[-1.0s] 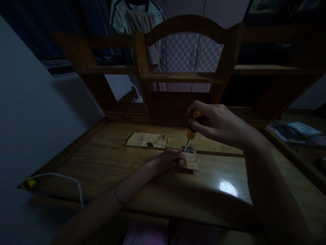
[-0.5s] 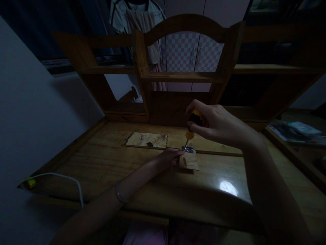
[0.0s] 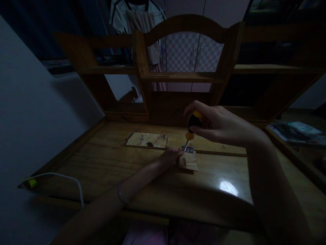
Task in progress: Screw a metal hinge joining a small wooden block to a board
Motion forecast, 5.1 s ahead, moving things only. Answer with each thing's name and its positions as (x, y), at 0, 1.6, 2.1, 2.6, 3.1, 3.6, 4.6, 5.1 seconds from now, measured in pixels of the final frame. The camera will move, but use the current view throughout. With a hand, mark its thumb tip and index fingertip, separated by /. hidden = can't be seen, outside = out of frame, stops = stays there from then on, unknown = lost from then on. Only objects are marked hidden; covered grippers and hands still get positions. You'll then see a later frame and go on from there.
right hand: (195, 130)/(186, 118) (190, 125)/(188, 115) (191, 125)/(184, 113) (189, 119)/(187, 112) (189, 123)/(185, 110) (187, 121)/(183, 108) (189, 121)/(186, 113) (190, 118)/(190, 115)

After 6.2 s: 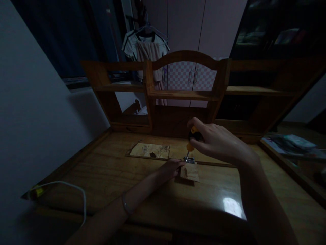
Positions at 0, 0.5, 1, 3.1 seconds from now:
right hand: (192, 139)/(190, 130) (190, 135)/(187, 127) (189, 132)/(189, 128) (190, 134)/(185, 125)

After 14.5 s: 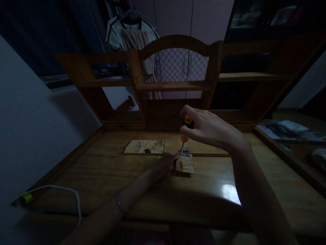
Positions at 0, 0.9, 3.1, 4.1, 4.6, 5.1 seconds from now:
right hand: (183, 127)/(184, 120) (183, 130)/(181, 123) (183, 128)/(179, 121) (185, 130)/(177, 121) (182, 129)/(178, 119) (182, 131)/(177, 121)

